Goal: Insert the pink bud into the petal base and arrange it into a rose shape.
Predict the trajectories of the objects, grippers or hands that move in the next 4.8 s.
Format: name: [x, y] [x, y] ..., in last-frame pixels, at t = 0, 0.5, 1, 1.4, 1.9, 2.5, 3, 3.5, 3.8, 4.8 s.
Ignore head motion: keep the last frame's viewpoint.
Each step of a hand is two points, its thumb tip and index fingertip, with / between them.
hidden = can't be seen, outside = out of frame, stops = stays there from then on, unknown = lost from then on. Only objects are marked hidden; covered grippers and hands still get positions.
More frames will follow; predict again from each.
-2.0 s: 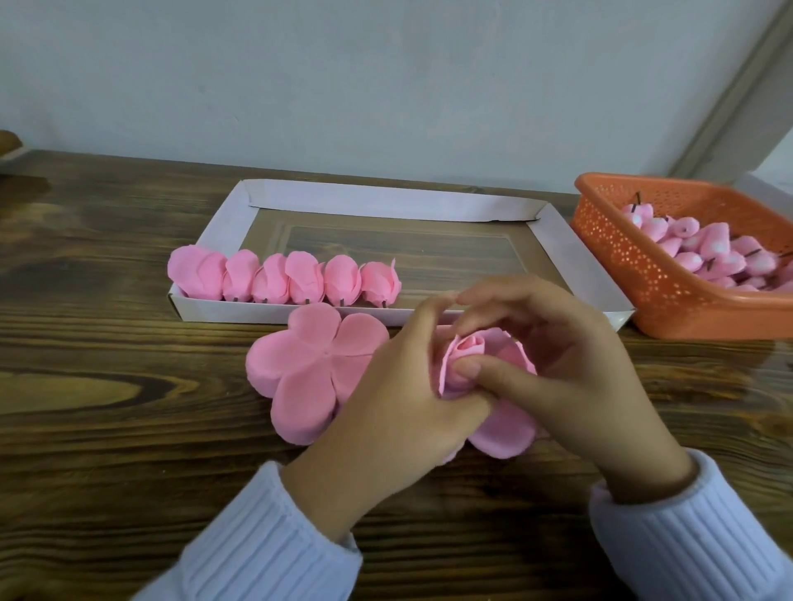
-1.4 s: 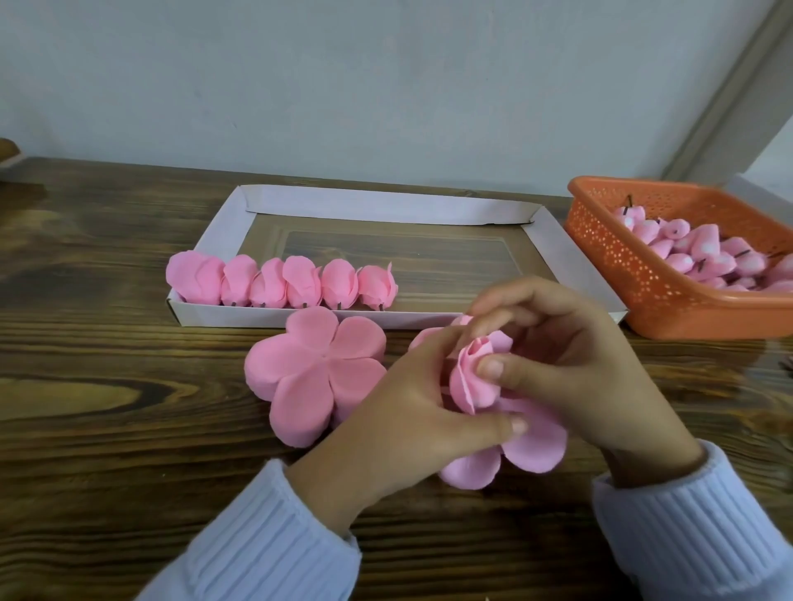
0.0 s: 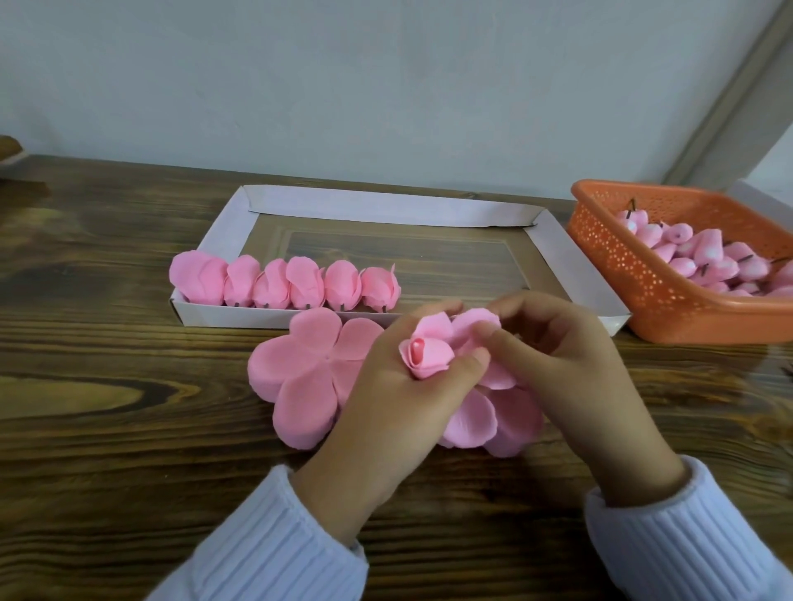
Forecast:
pink rose bud with wrapped petals: [430, 354] [423, 348] [448, 368] [454, 372] [446, 362] [447, 367] [466, 382] [438, 352] [419, 341] [427, 344]
left hand: [485, 352]/[484, 320] [485, 344]/[482, 317] [506, 381]/[520, 330] [516, 383]/[531, 342] [503, 376]/[509, 381] [483, 403]/[484, 367] [518, 422]/[508, 338] [505, 352]/[516, 351] [479, 334]/[491, 336] [497, 333]/[524, 330]
right hand: [474, 325]/[469, 329] [482, 321]/[469, 318] [491, 327]/[499, 297] [469, 340]/[484, 340] [487, 329]/[483, 297] [442, 370]/[442, 336] [458, 399]/[451, 372] [496, 326]/[480, 304] [473, 332]/[475, 334] [488, 330]/[483, 326]

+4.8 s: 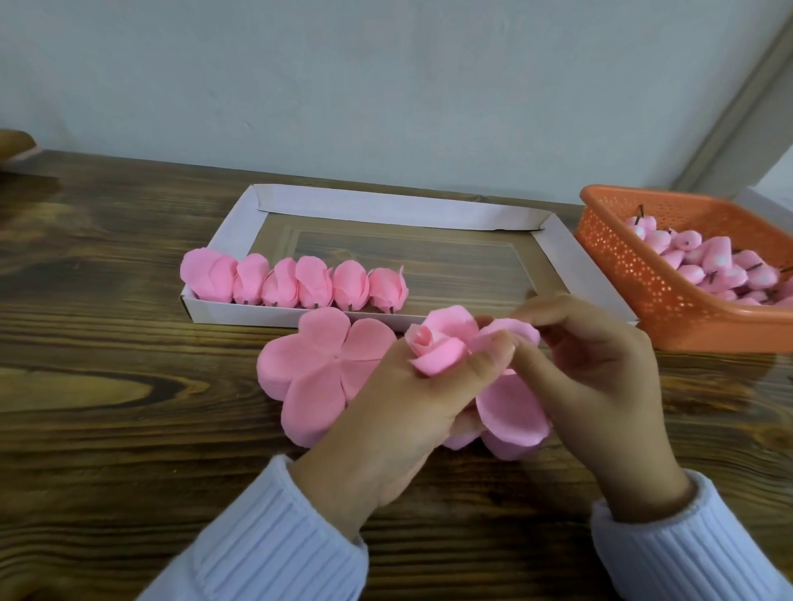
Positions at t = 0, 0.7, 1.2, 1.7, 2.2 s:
pink rose bud with wrapped petals: [436, 347] [460, 364] [463, 358] [478, 376] [395, 317]
left hand: [507, 337]/[534, 335] [533, 371]/[543, 363] [496, 406]/[500, 372] [519, 402]/[531, 362] [467, 300]/[478, 305]
right hand: [497, 334]/[492, 330] [525, 320]/[517, 305] [456, 368]/[460, 325] [466, 388]/[451, 355] [473, 338]/[455, 326]

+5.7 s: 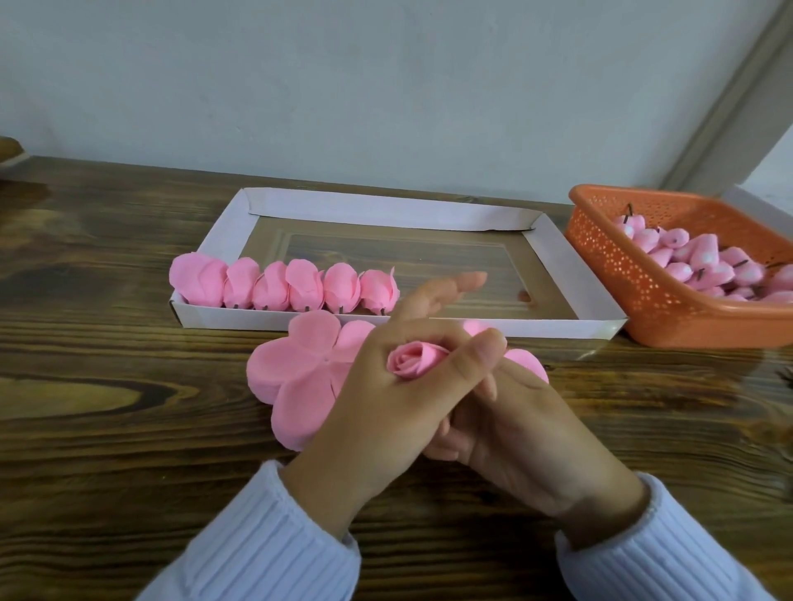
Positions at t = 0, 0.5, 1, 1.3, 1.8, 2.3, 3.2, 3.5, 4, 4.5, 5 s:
pink rose bud with wrapped petals: [416, 359] [402, 358] [452, 326] [456, 332] [463, 338] [488, 348] [486, 346] [490, 349] [273, 202] [274, 243] [278, 243]
left hand: [520, 341]/[498, 392] [462, 301]/[523, 362] [477, 328]/[481, 292] [488, 346]/[477, 296] [468, 340]/[472, 306] [471, 344]/[476, 321] [472, 339]/[476, 313] [471, 347]/[478, 314] [251, 207]/[270, 201] [251, 251]/[270, 249] [254, 247]/[268, 251]

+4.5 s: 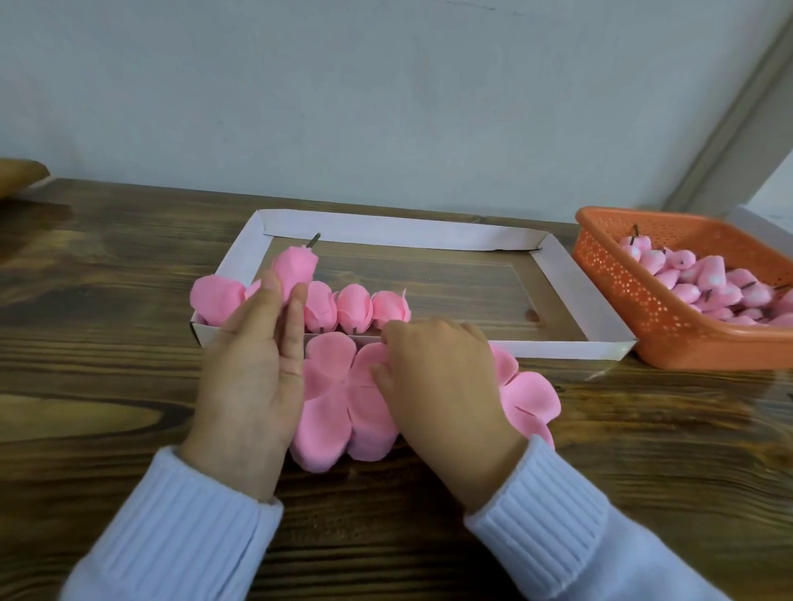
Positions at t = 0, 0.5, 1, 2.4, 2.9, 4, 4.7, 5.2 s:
pink rose bud with wrapped petals: [294, 269] [299, 269] [300, 270] [398, 298] [429, 339] [390, 307] [405, 341] [405, 338]
pink five-petal sheet: [341, 389] [341, 389] [346, 388] [459, 327] [467, 328] [434, 331] [440, 346] [437, 344]
left hand: [272, 276]/[291, 275] [275, 273]/[290, 278] [279, 275]/[295, 283] [378, 307]/[395, 302] [427, 346]/[419, 313] [404, 336]/[415, 314] [427, 347]/[401, 271] [431, 346]/[416, 296]
right hand: [382, 350]/[380, 354] [386, 343]/[383, 336] [387, 339]/[386, 336] [460, 310]/[461, 303] [478, 312]/[477, 319] [516, 305]/[489, 285] [463, 317]/[441, 299] [460, 322]/[435, 306]

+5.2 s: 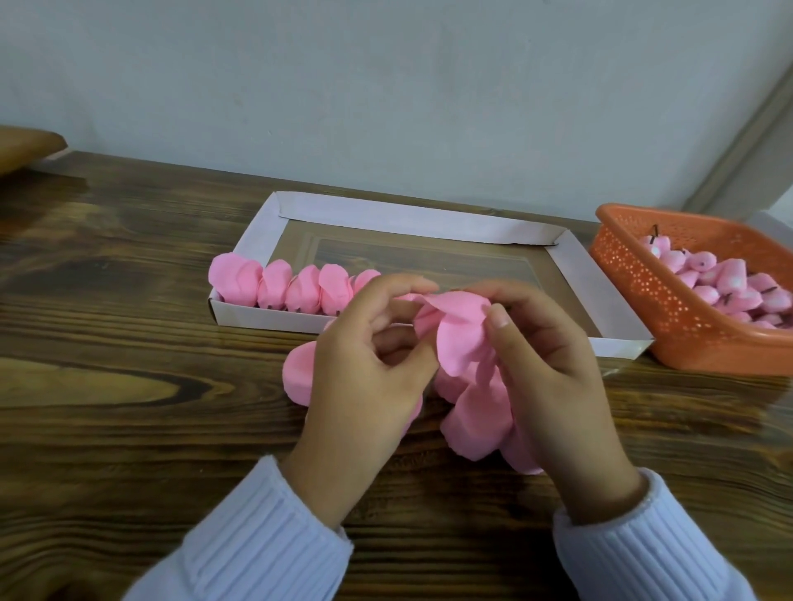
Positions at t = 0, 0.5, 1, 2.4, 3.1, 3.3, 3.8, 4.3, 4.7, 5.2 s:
pink rose bud with wrapped petals: [430, 322] [435, 328] [435, 324] [443, 327] [444, 324] [444, 322] [445, 327] [442, 332] [449, 338] [441, 331]
pink five-petal sheet: [465, 328] [469, 330] [469, 338] [480, 343] [489, 332] [490, 331] [491, 333] [481, 341] [485, 346] [475, 345]
left hand: [455, 331]/[445, 279] [473, 333]/[452, 275] [464, 329]/[444, 274] [464, 334]/[442, 308] [465, 332]/[433, 311] [464, 332]/[450, 303] [463, 336]/[456, 317] [464, 337]/[453, 333] [467, 349]/[456, 343] [461, 342]/[446, 340]
right hand: [487, 309]/[462, 291] [479, 322]/[462, 311] [466, 325]/[448, 306] [478, 327]/[456, 315] [488, 308]/[461, 298] [488, 308]/[462, 296] [490, 305]/[481, 296] [480, 316]/[476, 310] [479, 322]/[479, 313] [479, 328]/[487, 307]

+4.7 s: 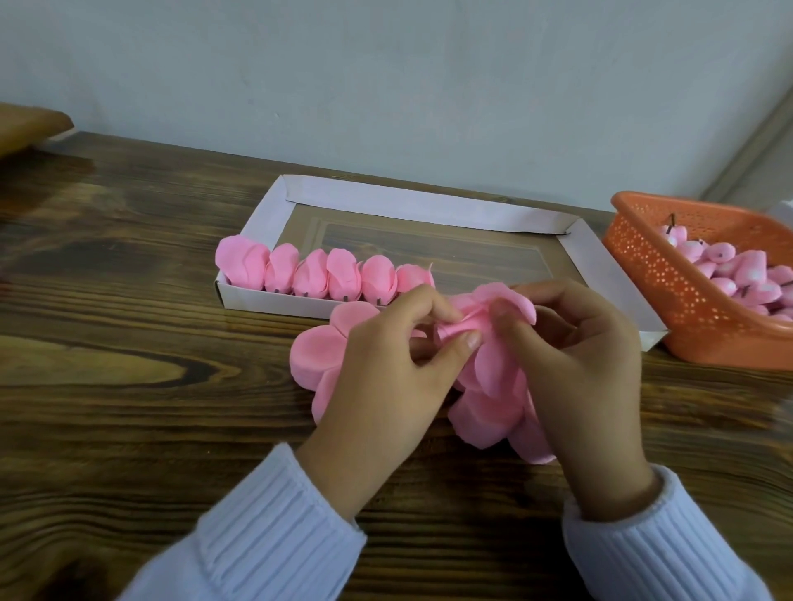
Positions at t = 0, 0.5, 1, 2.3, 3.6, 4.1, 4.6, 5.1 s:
pink rose bud with wrapped petals: [460, 325] [452, 317] [452, 315] [442, 317] [446, 318] [449, 322] [455, 326] [441, 308]
pink five-petal sheet: [497, 333] [487, 332] [484, 330] [477, 332] [484, 322] [489, 319] [494, 322] [491, 313]
left hand: [478, 336]/[468, 330] [473, 329]/[457, 327] [477, 326]/[461, 319] [462, 306]/[473, 295] [458, 322]/[481, 288] [472, 326]/[471, 290] [472, 328]/[480, 292] [437, 298]/[456, 297]
right hand: [492, 308]/[492, 299] [491, 315]/[501, 293] [488, 307]/[474, 292] [488, 309]/[477, 299] [484, 318]/[482, 289] [493, 318]/[479, 290] [493, 320]/[478, 295] [506, 307]/[503, 290]

